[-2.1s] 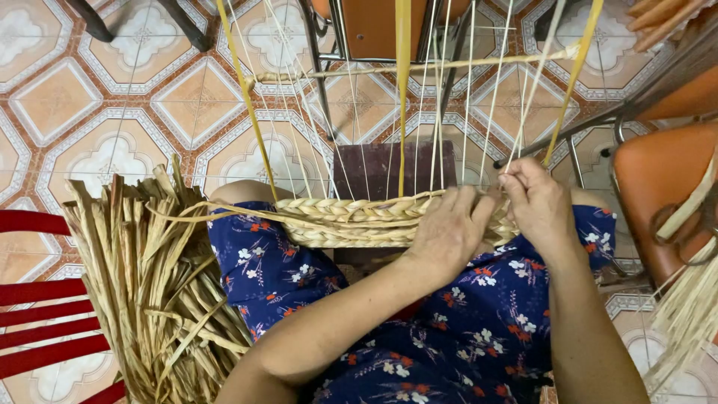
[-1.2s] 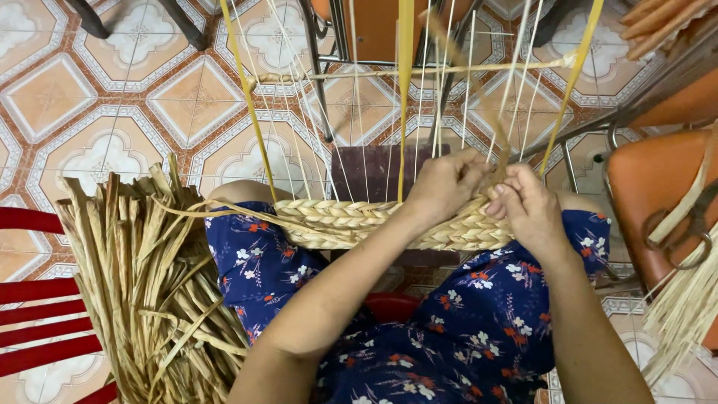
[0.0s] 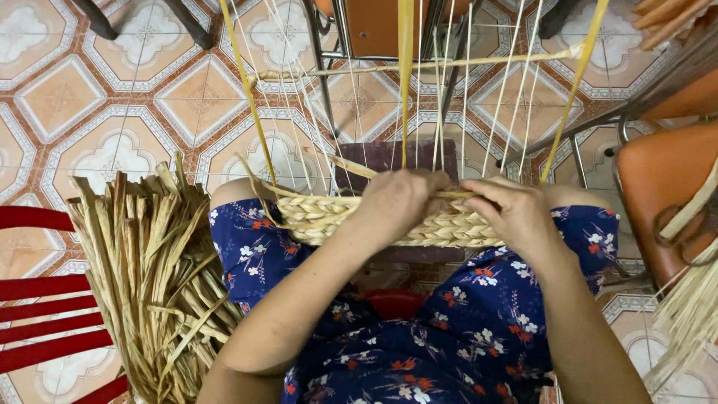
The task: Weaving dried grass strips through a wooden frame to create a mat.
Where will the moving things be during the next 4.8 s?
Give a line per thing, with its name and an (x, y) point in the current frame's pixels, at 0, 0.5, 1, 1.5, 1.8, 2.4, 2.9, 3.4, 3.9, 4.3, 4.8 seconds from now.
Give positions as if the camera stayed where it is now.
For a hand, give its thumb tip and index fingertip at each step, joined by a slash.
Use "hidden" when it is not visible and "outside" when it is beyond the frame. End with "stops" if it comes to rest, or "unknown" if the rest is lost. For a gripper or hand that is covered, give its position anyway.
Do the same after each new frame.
dried grass weaving strands: (454, 195) (387, 160) (392, 193) (356, 148) (450, 201) (447, 216) (368, 192) (436, 194) (424, 124) (480, 137) (428, 203)
left hand: (441, 207)/(438, 197) (466, 172)/(469, 178) (459, 209)/(477, 199) (450, 192)/(445, 144) (426, 210)/(418, 206) (405, 254)/(410, 237) (441, 261)/(415, 226) (425, 214)/(419, 201) (441, 209)/(431, 198) (465, 179)/(457, 194) (408, 201)/(408, 196)
right hand: (466, 202)/(462, 187) (483, 183)/(479, 177) (471, 188)/(466, 183) (475, 188)/(462, 172) (476, 184)/(476, 176) (476, 182)/(477, 179) (469, 182)/(473, 165) (458, 214)/(449, 188) (461, 186)/(462, 183) (473, 181)/(466, 177) (458, 187)/(457, 180)

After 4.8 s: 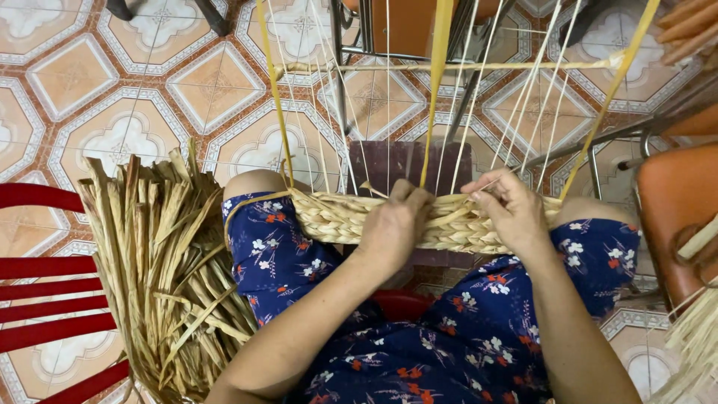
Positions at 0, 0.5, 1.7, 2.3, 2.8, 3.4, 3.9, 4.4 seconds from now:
dried grass weaving strands: (447, 206) (360, 204) (373, 171) (418, 205) (370, 201) (434, 188) (464, 164) (415, 199)
left hand: (427, 203)/(427, 198) (419, 224)/(427, 208) (408, 174)/(441, 148) (391, 216)/(389, 199) (454, 223)/(438, 199) (436, 205)/(422, 184) (450, 199)/(444, 201) (391, 198)/(389, 192)
right hand: (478, 192)/(477, 185) (496, 194)/(489, 191) (462, 186)/(449, 185) (462, 182)/(460, 179) (459, 184)/(458, 180) (446, 194)/(443, 186) (462, 186)/(457, 182) (446, 190)/(445, 186)

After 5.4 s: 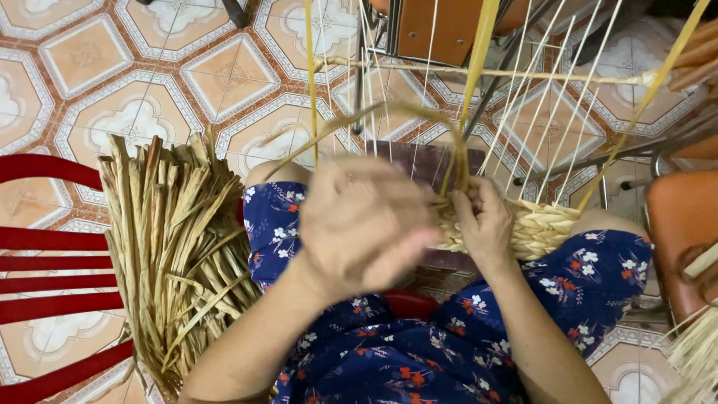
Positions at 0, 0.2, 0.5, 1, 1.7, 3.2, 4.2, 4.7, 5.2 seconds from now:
dried grass weaving strands: (415, 112) (481, 95) (481, 78) (409, 218) (344, 192) (307, 231) (386, 160) (372, 196) (391, 198)
left hand: (445, 233)/(429, 212) (455, 217)/(448, 212) (445, 163)/(439, 125) (374, 188)/(394, 195) (435, 217)/(422, 228) (418, 219)/(410, 176) (412, 162)/(411, 168) (369, 201)/(343, 156) (372, 202)/(361, 195)
right hand: (460, 188)/(464, 185) (465, 184)/(476, 180) (453, 189)/(446, 198) (458, 188)/(453, 170) (446, 213)/(443, 193) (437, 192)/(439, 184) (427, 188)/(426, 189) (413, 193)/(403, 186) (416, 179)/(421, 175)

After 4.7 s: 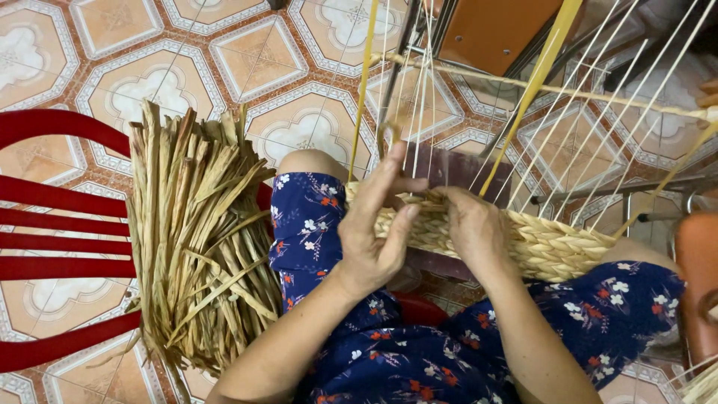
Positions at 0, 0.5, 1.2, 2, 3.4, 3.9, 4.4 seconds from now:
dried grass weaving strands: (415, 199) (427, 202) (423, 186) (417, 196) (391, 258) stops
long greenish dried grass strip: hidden hidden hidden hidden (185, 184) (173, 233) (148, 343)
left hand: (422, 204)/(406, 156) (407, 204)/(397, 195) (427, 198)/(419, 188) (403, 200)/(398, 189) (199, 146)/(206, 150) unknown
right hand: (450, 200)/(440, 192) (455, 186)/(459, 182) (432, 193)/(434, 192) (439, 190)/(439, 184) stops

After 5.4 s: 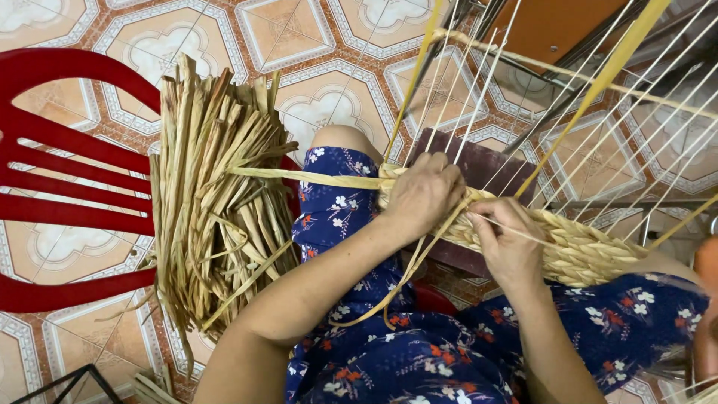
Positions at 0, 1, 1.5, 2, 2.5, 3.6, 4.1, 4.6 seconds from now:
dried grass weaving strands: (424, 251) (436, 144) (435, 135) (430, 182) (439, 179) (425, 170) (428, 167) (376, 194)
long greenish dried grass strip: (331, 180) (281, 173) (317, 185) (310, 188) (311, 187) (333, 13) (333, 111) (351, 163)
left hand: (461, 188)/(453, 182) (436, 174)/(413, 159) (451, 147)/(456, 153) (410, 175)/(411, 164) (417, 180)/(417, 171) (381, 104)/(422, 92) (404, 162)/(407, 147) (340, 168)/(310, 176)
right hand: (474, 208)/(477, 212) (455, 178)/(458, 175) (464, 175)/(458, 162) (451, 178)/(451, 172) (453, 182)/(449, 170) (444, 165)/(440, 161) (442, 168)/(442, 159) (446, 164)/(450, 163)

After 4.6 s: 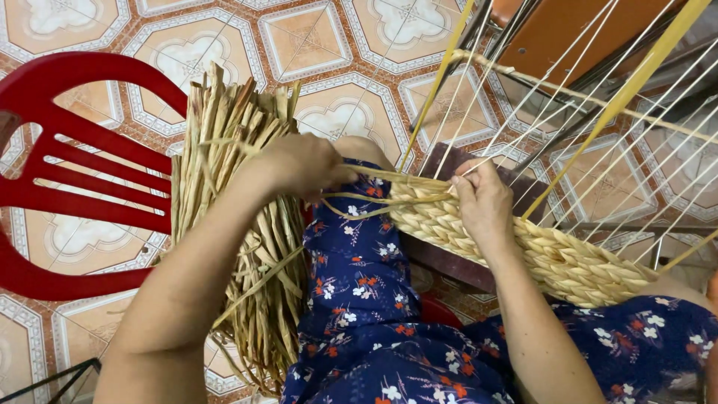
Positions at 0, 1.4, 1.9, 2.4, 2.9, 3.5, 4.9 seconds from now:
dried grass weaving strands: (387, 202) (456, 140) (420, 178) (397, 184) (395, 180) (432, 167) (418, 169)
long greenish dried grass strip: (365, 171) (333, 140) (329, 135) (375, 171) (381, 171) (431, 69) (323, 146)
left hand: (354, 175)/(324, 182) (435, 134)/(434, 153) (401, 168)/(403, 156) (374, 160)/(360, 136) (375, 173)/(374, 159) (425, 142)/(426, 137) (397, 177)/(398, 162)
right hand: (457, 176)/(461, 175) (446, 173)/(444, 172) (436, 177)/(433, 170) (437, 171)/(440, 166) (412, 187)/(414, 177) (437, 165)/(439, 163) (433, 163)/(426, 158)

